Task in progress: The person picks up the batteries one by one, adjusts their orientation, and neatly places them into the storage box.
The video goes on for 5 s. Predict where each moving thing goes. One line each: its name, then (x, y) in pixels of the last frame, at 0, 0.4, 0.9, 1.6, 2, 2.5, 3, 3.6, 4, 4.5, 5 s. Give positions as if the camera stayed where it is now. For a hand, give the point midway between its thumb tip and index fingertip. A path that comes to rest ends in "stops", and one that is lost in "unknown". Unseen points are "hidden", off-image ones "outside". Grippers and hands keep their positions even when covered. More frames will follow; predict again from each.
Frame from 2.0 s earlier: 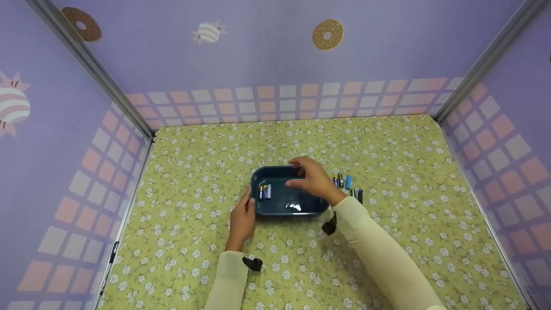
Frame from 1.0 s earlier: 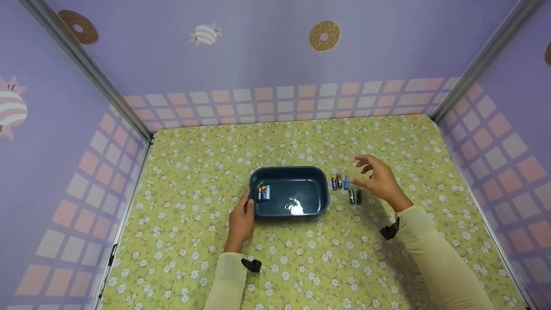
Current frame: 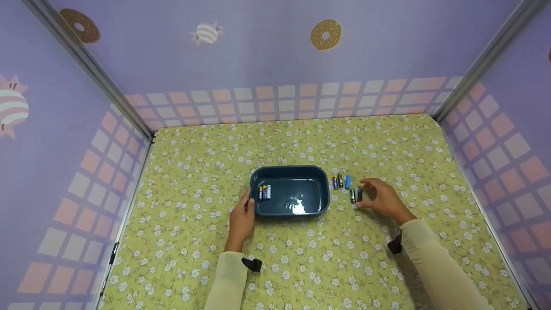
dark navy battery: (360, 195) (360, 195) (359, 196) (359, 196) (360, 197) (360, 196) (357, 192) (346, 186) (335, 182) (320, 178) (303, 176)
right hand: (354, 190) (353, 192) (353, 193) (352, 193) (352, 193) (352, 193) (349, 189) (340, 183) (329, 181) (312, 176) (296, 175)

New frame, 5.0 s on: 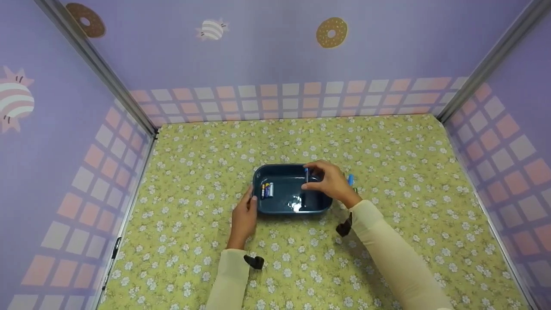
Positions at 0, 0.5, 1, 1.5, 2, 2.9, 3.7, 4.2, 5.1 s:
dark navy battery: (307, 175) (294, 174) (282, 176) (274, 182) (275, 186) stops
right hand: (299, 173) (286, 173) (275, 174) (269, 180) (270, 184) (269, 187) (279, 185) (312, 167) (348, 180)

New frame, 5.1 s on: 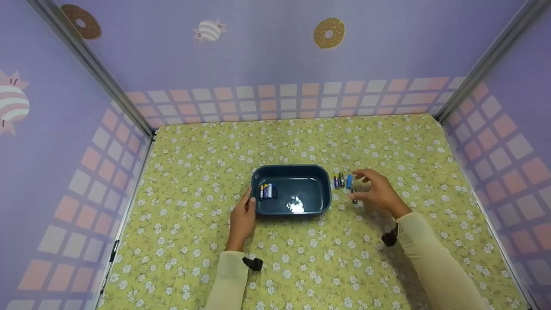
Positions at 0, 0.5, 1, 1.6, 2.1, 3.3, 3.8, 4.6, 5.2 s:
black and green battery: (354, 196) (354, 196) (354, 195) (354, 195) (355, 195) (349, 187) (339, 181) (315, 172) (294, 169)
right hand: (347, 180) (348, 188) (348, 192) (347, 194) (347, 193) (342, 184) (332, 179) (308, 169) (287, 167)

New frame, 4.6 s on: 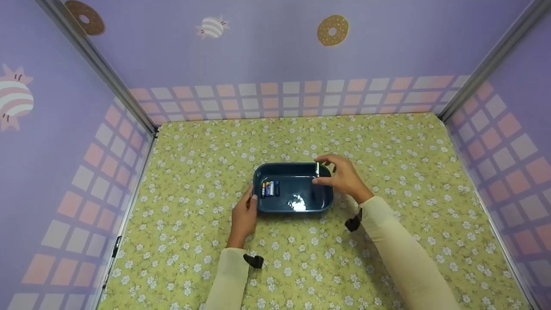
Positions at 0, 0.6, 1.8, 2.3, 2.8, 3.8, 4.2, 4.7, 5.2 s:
black and green battery: (317, 170) (296, 167) (279, 181) (280, 184) stops
right hand: (310, 167) (289, 165) (274, 180) (275, 183) (275, 185) (275, 187) (280, 186) (290, 173) (327, 161)

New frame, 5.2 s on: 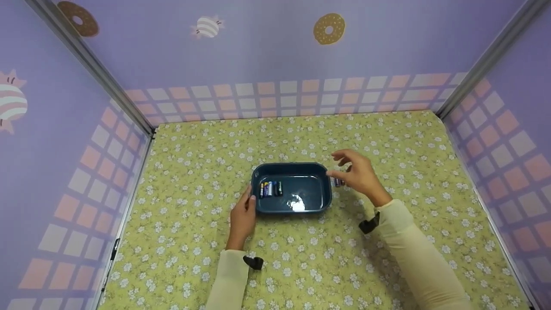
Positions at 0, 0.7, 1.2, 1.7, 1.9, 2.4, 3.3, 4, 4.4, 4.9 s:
light blue battery: (349, 179) (349, 179) (349, 179) (349, 178) (349, 178) (350, 178) (350, 176) (339, 170) (325, 171) (309, 172)
right hand: (325, 161) (347, 168) (345, 175) (343, 176) (343, 175) (343, 176) (343, 173) (332, 167) (318, 167) (302, 169)

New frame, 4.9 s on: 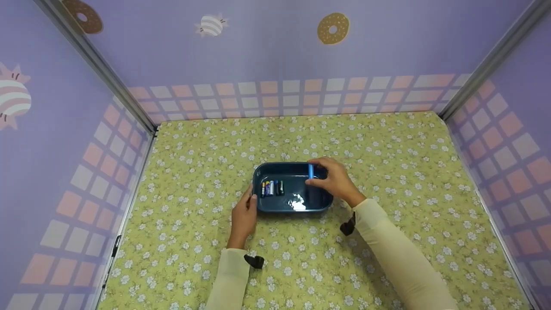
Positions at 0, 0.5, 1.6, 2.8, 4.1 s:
light blue battery: (311, 171) (299, 174) (286, 184) stops
right hand: (304, 168) (293, 171) (280, 182) (280, 185) (289, 172)

